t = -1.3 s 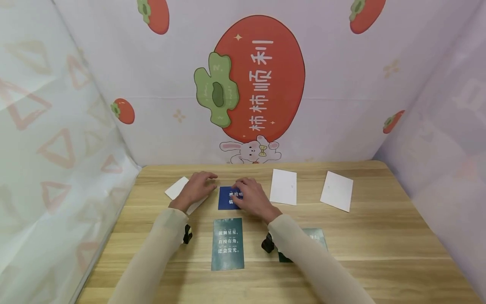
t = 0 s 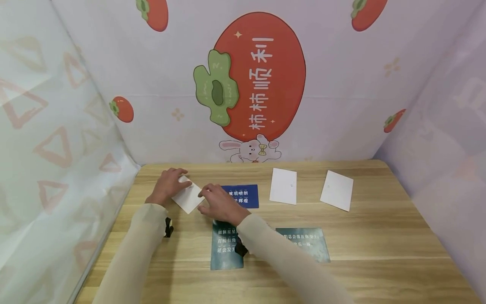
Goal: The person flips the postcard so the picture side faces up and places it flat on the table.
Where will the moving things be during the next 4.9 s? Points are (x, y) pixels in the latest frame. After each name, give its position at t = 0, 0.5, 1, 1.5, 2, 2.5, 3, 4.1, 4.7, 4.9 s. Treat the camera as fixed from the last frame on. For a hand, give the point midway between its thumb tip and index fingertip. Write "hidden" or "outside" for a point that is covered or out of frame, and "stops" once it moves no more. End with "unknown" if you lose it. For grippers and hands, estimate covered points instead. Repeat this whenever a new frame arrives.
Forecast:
left hand: (187, 178) (182, 179) (180, 181) (179, 186) (179, 186) (179, 187) (178, 188) (176, 196) (179, 190) (182, 189)
right hand: (198, 203) (190, 212) (188, 208) (188, 212) (188, 209) (194, 205) (197, 202) (199, 194) (199, 198) (199, 198)

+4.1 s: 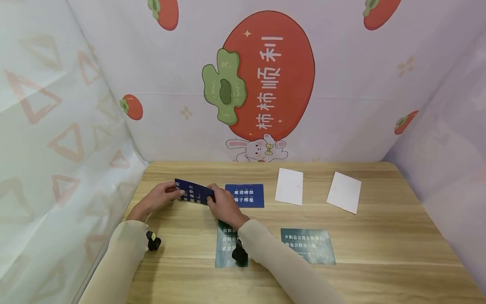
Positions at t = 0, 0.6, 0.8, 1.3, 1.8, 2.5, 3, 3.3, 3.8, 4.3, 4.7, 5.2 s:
left hand: (182, 193) (186, 187) (188, 187) (188, 185) (188, 183) (190, 185) (190, 186) (191, 184) (200, 183) (229, 188) (248, 187) (259, 187)
right hand: (205, 192) (205, 196) (205, 196) (203, 200) (205, 202) (199, 214) (200, 216) (201, 213) (213, 202) (236, 191) (249, 185) (272, 178)

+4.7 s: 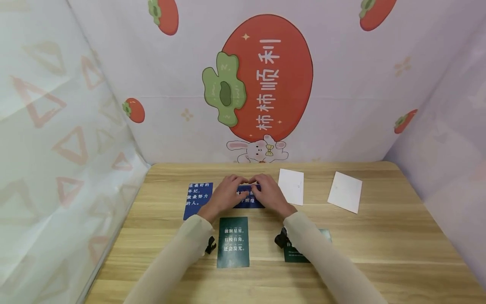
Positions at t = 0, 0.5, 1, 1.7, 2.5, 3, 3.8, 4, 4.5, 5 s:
left hand: (249, 188) (259, 188) (272, 190) (284, 196) (289, 199) (292, 199) (286, 190) (286, 187) (284, 183) (287, 189)
right hand: (250, 185) (273, 178) (293, 173) (292, 174) (297, 175) (300, 175) (302, 180) stops

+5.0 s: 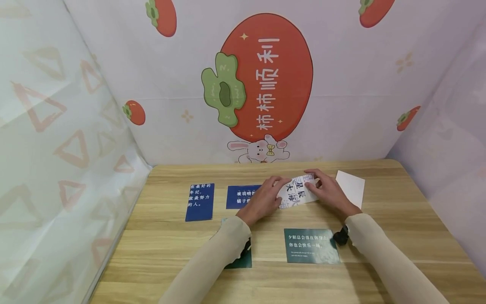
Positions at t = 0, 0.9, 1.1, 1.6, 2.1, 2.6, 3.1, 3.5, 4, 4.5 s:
left hand: (288, 189) (288, 198) (289, 203) (291, 206) (290, 209) (290, 210) (290, 210) (290, 210) (293, 207) (302, 206)
right hand: (307, 178) (304, 182) (302, 183) (296, 185) (291, 187) (290, 189) (291, 190) (292, 191) (297, 187) (310, 185)

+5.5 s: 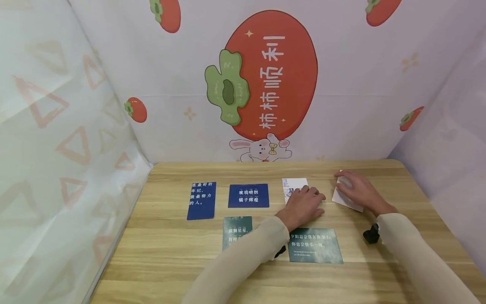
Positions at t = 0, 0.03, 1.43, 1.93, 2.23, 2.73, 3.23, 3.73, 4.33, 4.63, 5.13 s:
left hand: (326, 206) (328, 206) (346, 213) (344, 215) (344, 213) (345, 212) (344, 215) (347, 212) (347, 205) (343, 197) (335, 192)
right hand: (337, 181) (338, 181) (351, 177) (355, 176) (355, 176) (356, 181) (356, 180) (353, 177) (358, 177) (361, 173) (363, 176)

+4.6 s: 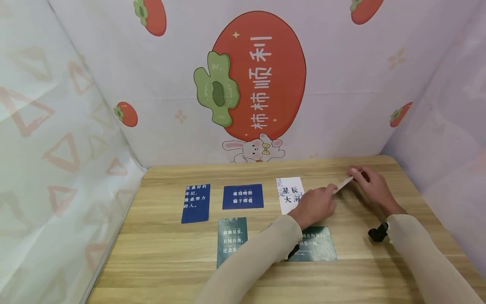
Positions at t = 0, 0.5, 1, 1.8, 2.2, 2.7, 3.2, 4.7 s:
blue postcard with small text and white back: (342, 184) (341, 184) (337, 186) (337, 195) (336, 197) (337, 195) (336, 199) (341, 200)
left hand: (336, 195) (328, 189) (319, 182) (319, 181) (320, 182) (322, 184) (321, 185) (334, 196)
right hand: (353, 170) (355, 173) (353, 175) (343, 185) (343, 186) (344, 183) (342, 186) (346, 193)

